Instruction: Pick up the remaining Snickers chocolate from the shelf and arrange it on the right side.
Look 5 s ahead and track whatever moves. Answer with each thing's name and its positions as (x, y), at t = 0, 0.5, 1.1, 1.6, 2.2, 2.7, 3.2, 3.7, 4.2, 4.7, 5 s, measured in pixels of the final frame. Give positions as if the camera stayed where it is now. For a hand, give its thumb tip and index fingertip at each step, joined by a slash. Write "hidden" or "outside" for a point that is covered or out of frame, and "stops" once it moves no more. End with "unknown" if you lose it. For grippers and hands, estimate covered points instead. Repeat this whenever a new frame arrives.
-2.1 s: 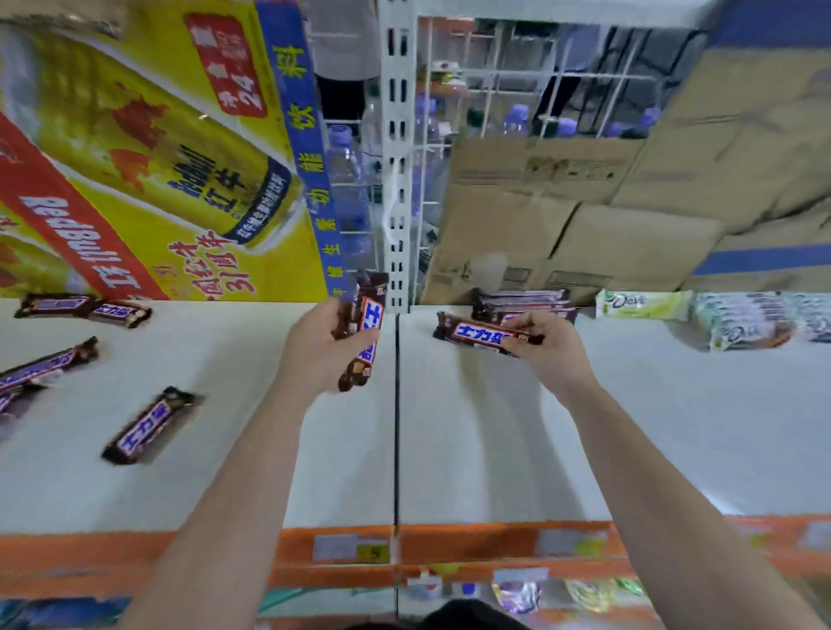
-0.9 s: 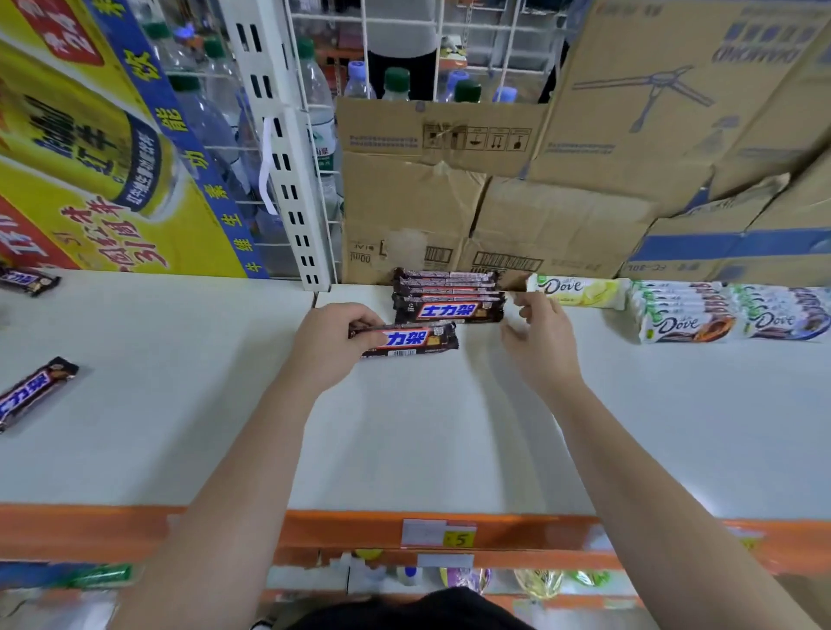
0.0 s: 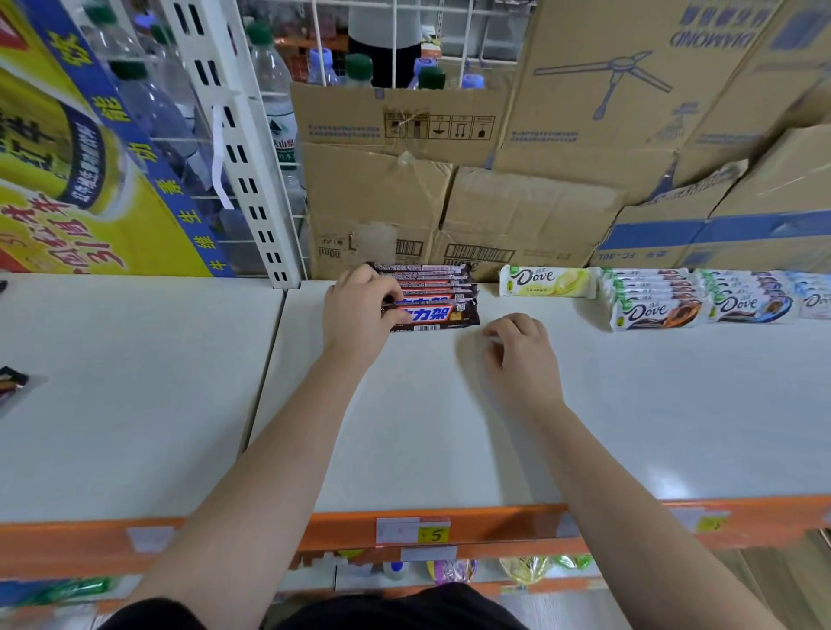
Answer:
long brown Snickers bar: hidden outside outside outside outside outside outside (122, 327) (260, 346) (370, 343) (423, 334)
long brown Snickers bar: hidden outside outside outside outside outside outside (58, 326) (165, 345) (275, 339) (332, 346)
left hand: (408, 315)/(397, 299) (218, 311)/(215, 321) outside outside outside outside outside (16, 339)/(14, 310) (133, 372)/(135, 328) (236, 353)/(247, 334) (313, 357)/(319, 340)
right hand: (496, 345)/(487, 340) (302, 314)/(288, 299) outside outside outside outside outside (104, 304)/(137, 283) (264, 344)/(281, 333) (383, 346)/(381, 338) (439, 334)/(436, 328)

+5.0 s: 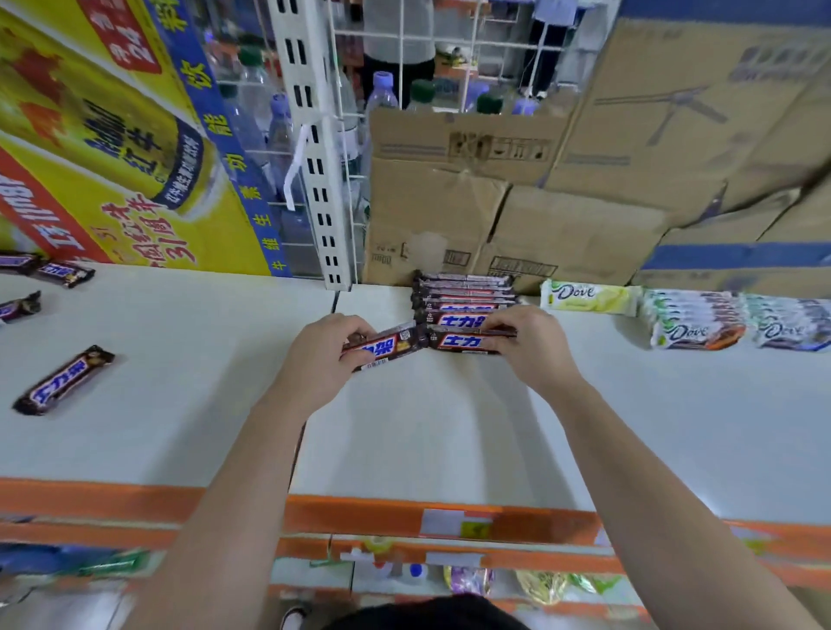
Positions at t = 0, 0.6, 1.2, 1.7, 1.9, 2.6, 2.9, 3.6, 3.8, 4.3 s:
long brown Snickers bar: (379, 347) (394, 354) (464, 350) (469, 346) (469, 345) (471, 338) stops
left hand: (367, 354)/(374, 339) (382, 362)/(391, 346) (458, 349)/(461, 335) (463, 337)/(463, 326) (461, 336)/(461, 323) (299, 325)/(301, 323) (84, 338)/(96, 333) outside outside outside
right hand: (484, 341)/(481, 335) (478, 331)/(481, 319) (551, 362)/(538, 360) (552, 364)/(539, 361) (551, 364)/(539, 361) (394, 315)/(387, 307) (188, 310)/(184, 299) outside outside outside

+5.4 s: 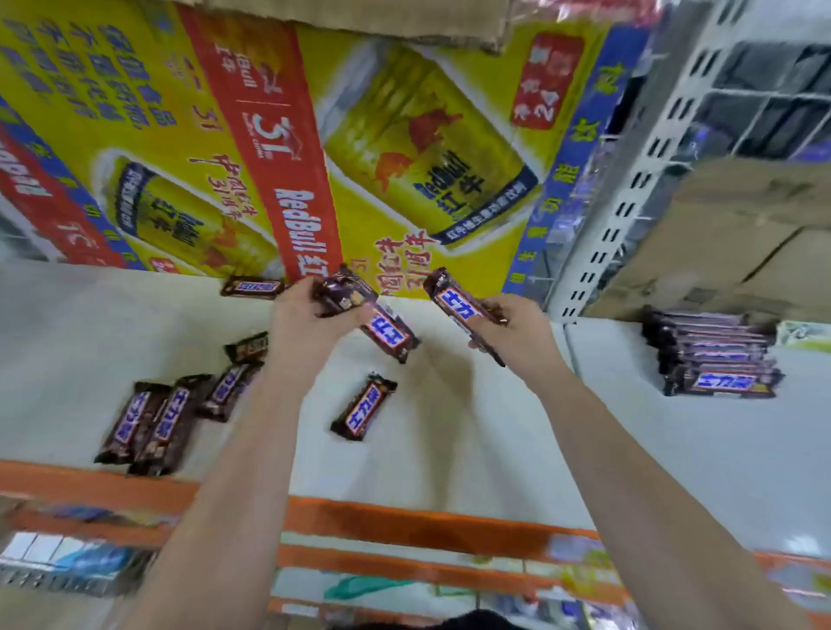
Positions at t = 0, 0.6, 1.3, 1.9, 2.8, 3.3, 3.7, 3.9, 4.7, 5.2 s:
long brown Snickers bar: (465, 314) (741, 390) (800, 408) (806, 401) outside outside hidden hidden hidden hidden
long brown Snickers bar: (370, 316) (591, 373) (659, 389) (702, 409) (752, 408) (728, 404) stops
slim brown Snickers bar: (252, 347) (252, 347) (252, 347) (252, 347) (252, 347) (252, 347) (252, 347) (252, 347) (278, 341) (312, 327)
left hand: (375, 313)/(355, 293) (618, 337)/(609, 335) (673, 398)/(674, 381) (705, 421)/(713, 403) (754, 406)/(744, 388) (676, 378)/(658, 368) (497, 401)/(473, 396) (379, 409)/(366, 401) (166, 400)/(171, 391) (247, 396)/(231, 378)
right hand: (472, 319)/(468, 313) (717, 391)/(716, 387) (757, 399)/(755, 389) (743, 395)/(755, 383) (829, 434)/(813, 430) (772, 399)/(762, 390) (555, 377)/(544, 369) (440, 375)/(429, 366) (276, 352)/(277, 326) (306, 344)/(321, 328)

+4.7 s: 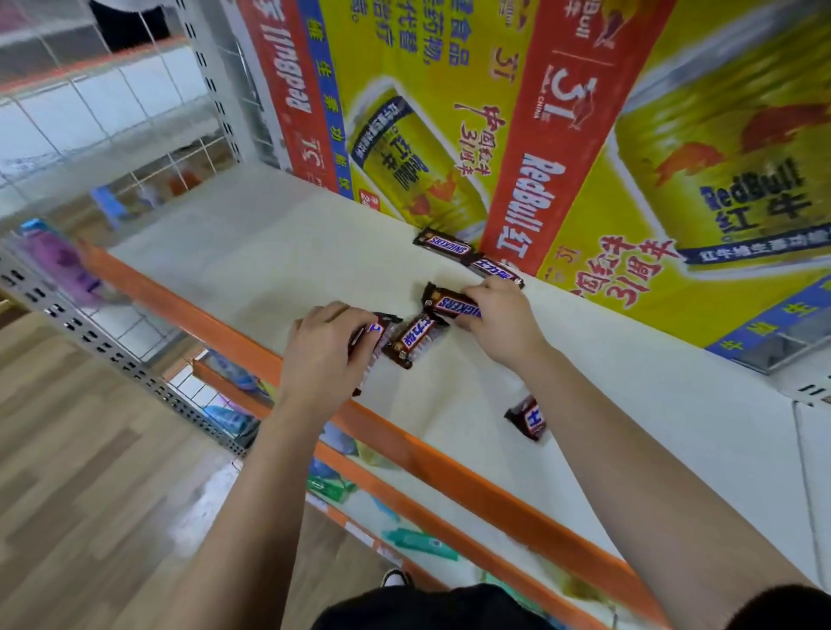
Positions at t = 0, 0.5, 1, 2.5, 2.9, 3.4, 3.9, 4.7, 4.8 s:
slim brown Snickers bar: (461, 307) (514, 307) (620, 339) outside outside (827, 409) outside outside outside
short brown Snickers bar: (414, 338) (417, 333) (510, 337) (792, 452) (794, 454) (790, 457) outside outside (786, 453)
left hand: (370, 331)/(373, 324) (432, 352)/(419, 328) (509, 354)/(516, 316) (809, 480)/(770, 423) (803, 477)/(771, 427) (777, 472)/(779, 431) outside/(829, 444) (810, 462)/(801, 453) (762, 442)/(758, 436)
right hand: (457, 316)/(462, 291) (501, 322)/(522, 311) (636, 342)/(636, 337) outside outside outside outside outside outside

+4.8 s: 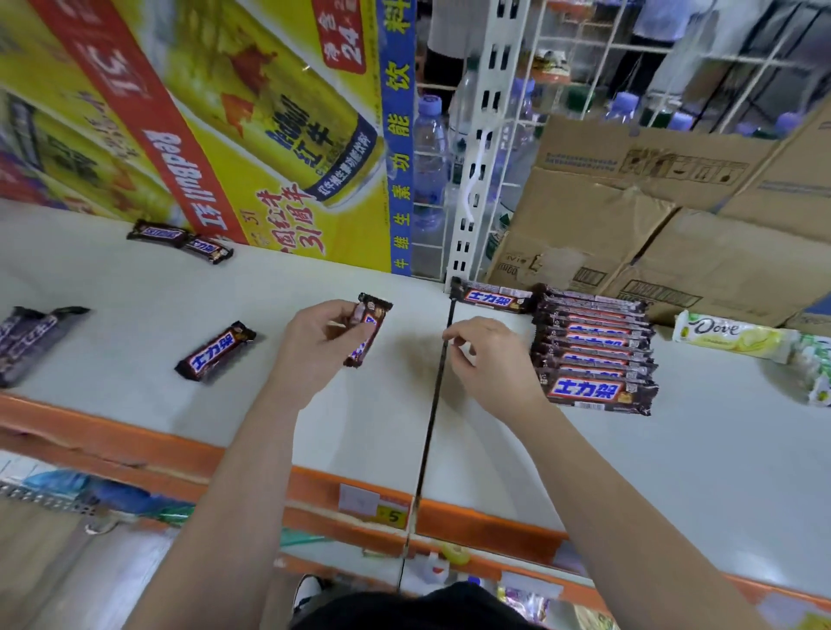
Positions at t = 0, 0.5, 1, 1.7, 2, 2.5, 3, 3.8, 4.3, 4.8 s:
short brown Snickers bar: (365, 329) (424, 301) (485, 309) (418, 290) (414, 278) (416, 271) (399, 270) stops
left hand: (368, 328)/(367, 324) (422, 306)/(426, 292) (479, 314)/(481, 298) (410, 289)/(411, 278) (411, 277)/(409, 267) (403, 257)/(402, 257) (387, 262)/(384, 256) (306, 291)/(302, 288) (107, 311)/(111, 301) (97, 266)/(108, 257)
right hand: (456, 346)/(445, 337) (465, 378)/(452, 367) (496, 405)/(483, 395) (455, 375)/(443, 370) (449, 368)/(437, 362) (448, 367)/(436, 361) (442, 363)/(433, 358) (379, 324)/(368, 319) (199, 273)/(206, 266) (204, 262)/(217, 240)

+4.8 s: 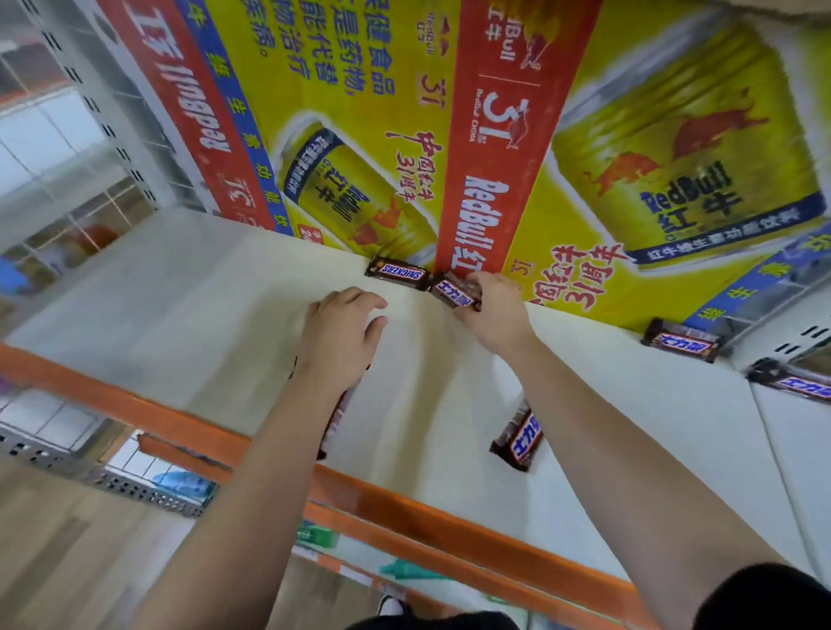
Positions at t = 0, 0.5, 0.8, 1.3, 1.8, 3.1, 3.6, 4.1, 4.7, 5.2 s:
short brown Snickers bar: (457, 294) (486, 311) (541, 324) (726, 387) outside (675, 346) (682, 346) stops
short brown Snickers bar: (399, 271) (405, 280) (448, 301) (658, 354) (751, 422) (638, 383) (660, 406) (714, 362) (716, 363) (716, 369)
left hand: (378, 316)/(382, 305) (402, 288)/(393, 263) (455, 313)/(434, 298) (664, 343)/(646, 355) (759, 392)/(740, 380) (637, 413)/(636, 361) (633, 407)/(658, 383) (690, 354)/(694, 347) (686, 344)/(673, 327) (510, 392)/(504, 380)
right hand: (458, 310)/(465, 286) (490, 324)/(492, 310) (537, 330)/(549, 324) (736, 410)/(738, 373) outside (718, 345)/(708, 333) (750, 377)/(731, 358) (777, 447)/(759, 437) (769, 445)/(747, 430) (560, 433)/(530, 415)

